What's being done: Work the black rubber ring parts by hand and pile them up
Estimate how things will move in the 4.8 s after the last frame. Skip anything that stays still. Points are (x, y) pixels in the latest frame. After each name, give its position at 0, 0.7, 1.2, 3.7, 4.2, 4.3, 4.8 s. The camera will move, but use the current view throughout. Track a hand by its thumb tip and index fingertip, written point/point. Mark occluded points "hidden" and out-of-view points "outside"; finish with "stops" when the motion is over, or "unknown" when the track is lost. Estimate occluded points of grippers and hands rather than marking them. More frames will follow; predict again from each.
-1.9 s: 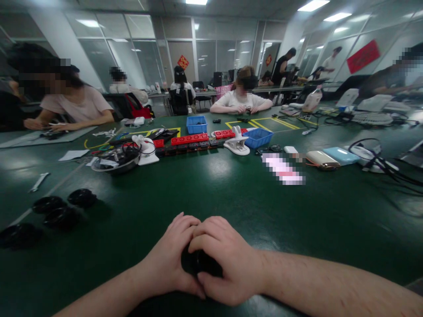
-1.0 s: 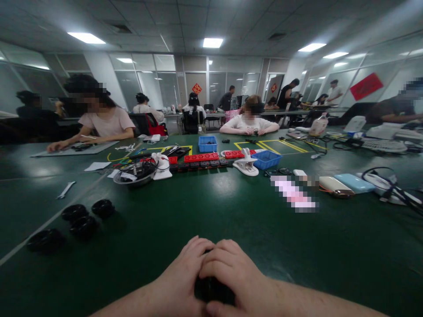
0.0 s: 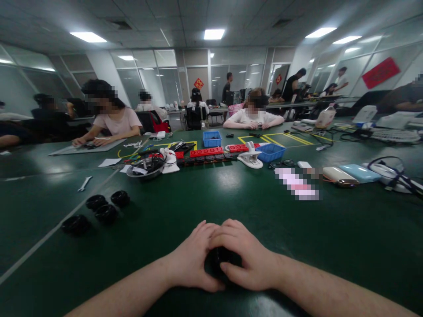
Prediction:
black rubber ring part: (221, 263) (222, 258) (224, 258) (227, 256) (226, 260) (226, 258) (222, 259)
left hand: (220, 288)/(232, 239) (220, 271)/(228, 257) (229, 288)/(228, 241) unknown
right hand: (223, 268)/(210, 256) (232, 270)/(219, 272) (217, 277)/(216, 248) (216, 281)/(222, 255) (217, 278)/(215, 255) (216, 277)/(217, 251) (223, 272)/(220, 267)

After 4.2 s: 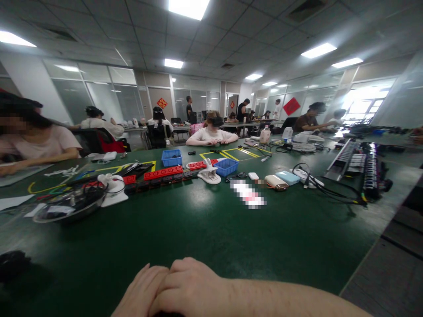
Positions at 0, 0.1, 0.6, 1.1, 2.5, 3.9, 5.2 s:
black rubber ring part: (169, 314) (168, 311) (163, 316) (166, 313) outside outside (168, 315)
right hand: outside/(154, 313) outside/(158, 305) outside outside/(158, 301) outside outside outside/(155, 307)

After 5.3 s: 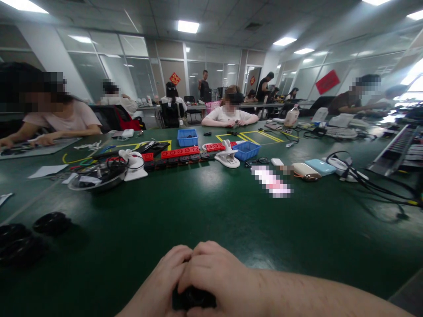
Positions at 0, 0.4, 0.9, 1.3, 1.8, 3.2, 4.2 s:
black rubber ring part: (194, 298) (195, 304) (194, 297) (192, 311) (192, 292) (190, 307) (181, 266)
left hand: (195, 306)/(206, 275) (194, 316)/(207, 260) (188, 303)/(196, 289) (196, 316)/(206, 279) (190, 302)/(192, 286) (192, 314)/(202, 293) (184, 269)/(189, 254)
right hand: outside/(180, 296) outside/(175, 298) (192, 314)/(184, 300) outside (182, 314)/(190, 286) outside (204, 238)/(192, 226)

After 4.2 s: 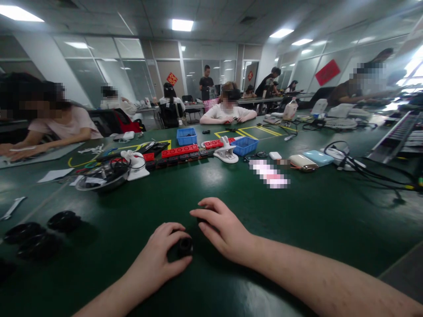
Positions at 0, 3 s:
black rubber ring part: (181, 248) outside
right hand: (202, 225)/(191, 215) (192, 251)/(186, 223)

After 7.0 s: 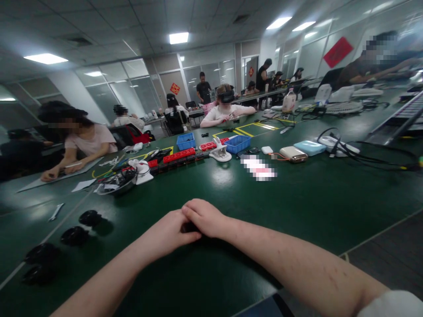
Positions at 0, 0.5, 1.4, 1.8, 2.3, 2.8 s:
black rubber ring part: (190, 229) (189, 241) (194, 238) (193, 242) (192, 244) (184, 240)
left hand: (201, 235)/(206, 226) (198, 259)/(204, 230) (193, 244)/(198, 232) (193, 245)/(194, 238) (195, 254)/(200, 234) (192, 253)/(199, 242)
right hand: (181, 208)/(185, 218) (179, 213)/(178, 219) (180, 236)/(181, 226) (179, 232)/(181, 233) (177, 242)/(179, 236) (180, 235)/(177, 240)

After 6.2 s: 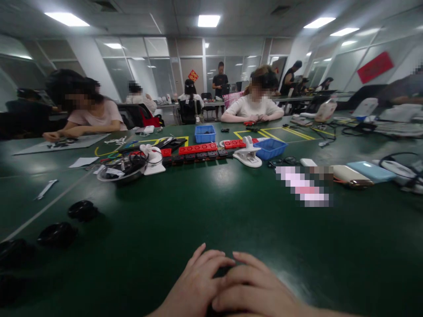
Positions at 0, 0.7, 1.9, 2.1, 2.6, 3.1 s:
black rubber ring part: (221, 299) (219, 300) (235, 295) (232, 294) (223, 299) (234, 303)
left hand: (230, 310)/(243, 280) outside/(236, 274) outside/(232, 263) outside/(234, 268) (226, 313)/(240, 282) outside/(240, 284)
right hand: outside/(216, 316) outside/(216, 308) outside/(218, 271) outside/(218, 275) outside outside/(221, 279)

